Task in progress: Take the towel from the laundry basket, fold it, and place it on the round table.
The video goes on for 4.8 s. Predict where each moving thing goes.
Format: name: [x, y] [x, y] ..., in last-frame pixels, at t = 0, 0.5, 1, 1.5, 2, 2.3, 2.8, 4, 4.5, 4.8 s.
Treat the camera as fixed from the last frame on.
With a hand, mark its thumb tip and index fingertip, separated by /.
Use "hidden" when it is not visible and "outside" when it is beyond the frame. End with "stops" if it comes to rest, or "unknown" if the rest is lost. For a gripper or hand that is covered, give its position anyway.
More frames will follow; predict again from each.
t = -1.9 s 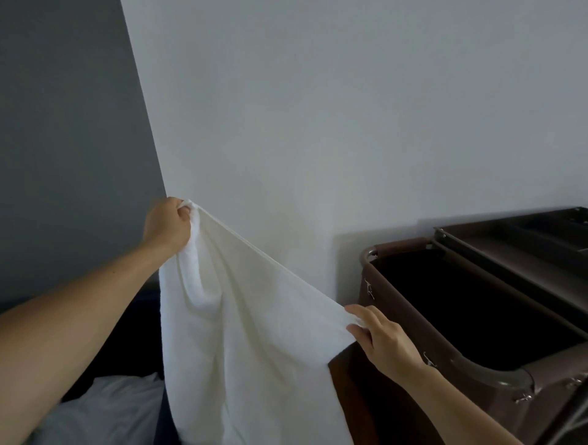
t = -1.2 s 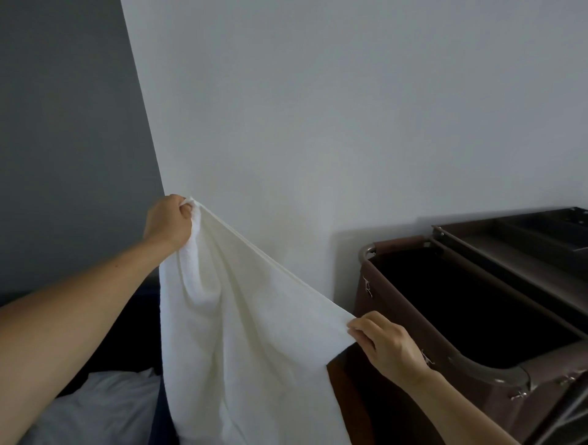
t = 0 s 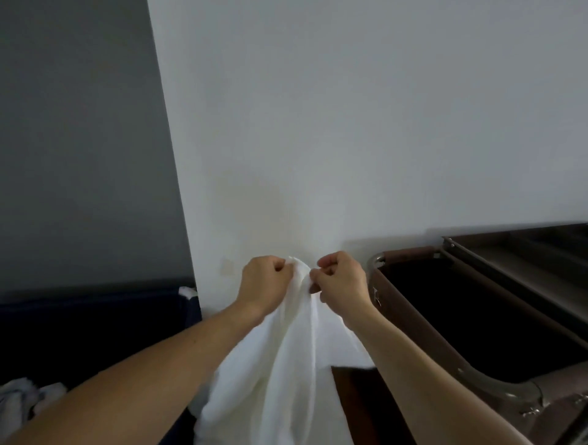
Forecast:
white towel: [285, 367] [283, 381] [276, 377] [261, 343] [254, 326] [270, 269] [276, 245] [262, 249] [258, 262] [258, 258]
left hand: [289, 263]/[282, 286] [299, 284]/[303, 292] [287, 273]/[275, 288] [262, 198]/[256, 213] [216, 187]/[211, 198] [176, 121]/[180, 122] [140, 109]/[152, 114] [136, 118]/[141, 114] [147, 136]/[153, 142] [151, 132]/[155, 141]
right hand: [317, 273]/[319, 265] [317, 281]/[307, 267] [313, 293]/[308, 282] [282, 375]/[283, 340] [323, 333]/[332, 331] [359, 176]/[369, 183] [344, 92]/[353, 81] [356, 99]/[363, 109] [348, 146]/[350, 151] [349, 146]/[360, 159]

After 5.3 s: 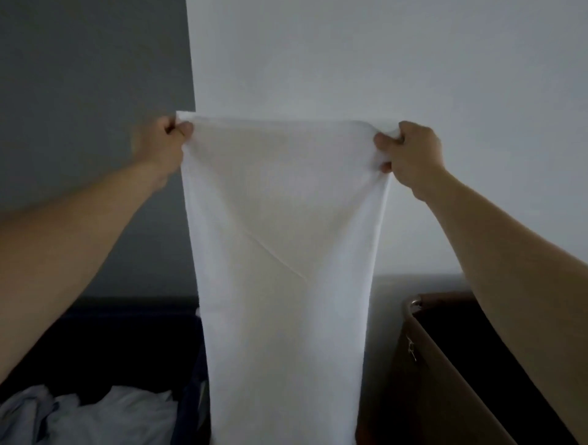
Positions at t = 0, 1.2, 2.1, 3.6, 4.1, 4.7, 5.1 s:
white towel: [285, 280] outside outside outside outside [289, 405] outside
left hand: [187, 120]/[187, 126] outside [231, 423]/[233, 431] outside outside [231, 399]/[226, 396] outside
right hand: [378, 139]/[391, 153] outside [352, 419]/[351, 425] outside outside [348, 397]/[353, 392] outside

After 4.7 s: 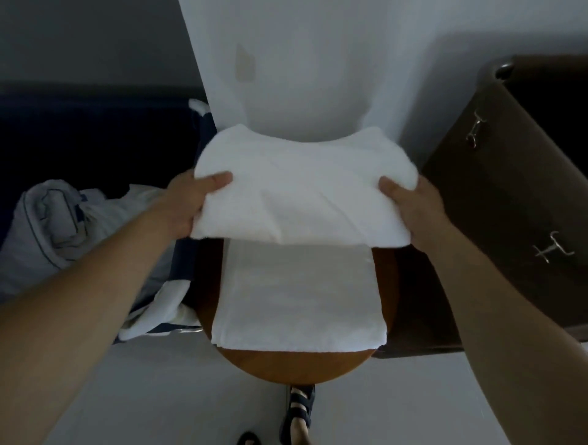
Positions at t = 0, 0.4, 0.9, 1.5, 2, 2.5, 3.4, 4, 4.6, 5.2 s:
white towel: [303, 191] [299, 258] [301, 266] stops
white towel: [119, 211] [119, 211] [119, 211] [119, 211] [119, 211] [119, 211] [119, 211] [130, 212] [90, 162] outside
left hand: [232, 175]/[227, 173] [238, 281]/[231, 284] [240, 287]/[227, 294] [279, 303]/[267, 271] [272, 274]/[264, 244] [163, 202]/[145, 176] [100, 218]/[98, 209] [120, 229]/[107, 192] [85, 149]/[81, 128] outside
right hand: [379, 180]/[386, 175] [357, 279]/[365, 284] [364, 287]/[375, 294] [325, 301]/[340, 273] [315, 280]/[330, 255] [198, 189]/[211, 166] [124, 241]/[147, 213] [138, 223]/[143, 219] [98, 151]/[105, 130] outside

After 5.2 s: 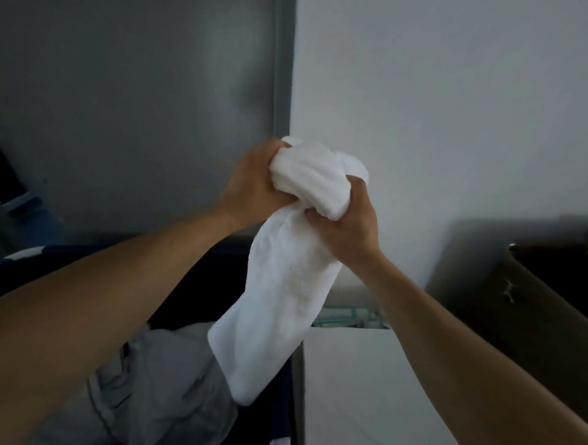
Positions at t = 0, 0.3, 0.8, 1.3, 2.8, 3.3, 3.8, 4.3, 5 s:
white towel: [289, 257] [380, 239] [421, 367] [448, 344] [435, 362] [459, 395] [457, 354] [438, 382] [418, 327]
left hand: [312, 194]/[293, 163] [397, 175]/[372, 136] [397, 346]/[406, 318] [424, 339]/[436, 331] [400, 303]/[385, 275] [455, 316]/[435, 310] [476, 240]/[459, 246] [438, 317]/[425, 276] [452, 183]/[443, 207]
right hand: [304, 209]/[332, 182] [389, 191]/[429, 164] [439, 367]/[434, 350] [453, 292]/[415, 297] [477, 268]/[489, 272] [466, 303]/[460, 280] [464, 312]/[478, 264] [443, 312]/[452, 305] [433, 366]/[426, 335]

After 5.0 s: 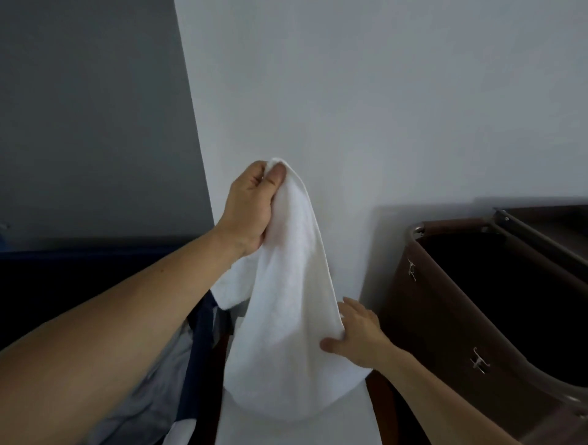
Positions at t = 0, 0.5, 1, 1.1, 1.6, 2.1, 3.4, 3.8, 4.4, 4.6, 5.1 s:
white towel: [285, 303] [332, 294] [328, 350] [319, 337] [343, 273] [323, 374] [317, 361] [310, 365] [310, 364] [309, 365] [315, 373]
left hand: [282, 164]/[277, 187] [273, 297]/[286, 280] [314, 292]/[308, 297] [317, 273]/[309, 282] [292, 143]/[303, 148] [314, 314]/[315, 292] [327, 296]/[334, 280] [311, 267]/[324, 287] [307, 262]/[320, 273] [313, 262]/[326, 279] [311, 280]/[321, 293]
right hand: [318, 341]/[323, 314] [339, 210]/[348, 214] [317, 310]/[332, 305] [332, 331]/[341, 322] [385, 183]/[386, 174] [322, 292]/[328, 286] [336, 281]/[339, 262] [353, 289]/[351, 287] [321, 274]/[326, 288] [324, 263]/[320, 262] [320, 279]/[328, 276]

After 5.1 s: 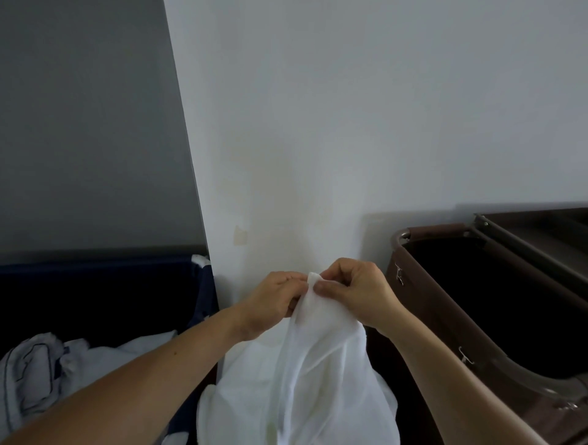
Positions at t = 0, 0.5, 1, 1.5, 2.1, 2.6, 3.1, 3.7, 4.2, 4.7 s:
white towel: [308, 376] [305, 365] [308, 310] [306, 312] [315, 304] [314, 306] [324, 306] [311, 325] [306, 340] [343, 312]
left hand: [303, 285]/[312, 298] [309, 266]/[306, 276] [284, 250]/[275, 208] [291, 230]/[282, 235] [248, 276]/[260, 276] [242, 289]/[240, 296] [241, 285]/[250, 276] [260, 244]/[263, 254] [311, 241]/[313, 245] [281, 300]/[295, 273]
right hand: [311, 284]/[319, 281] [311, 261]/[315, 261] [321, 156]/[321, 157] [321, 161]/[320, 158] [382, 123]/[380, 125] [388, 134]/[387, 135] [406, 139]/[402, 143] [368, 181]/[370, 178] [318, 248]/[323, 249] [383, 170]/[386, 174]

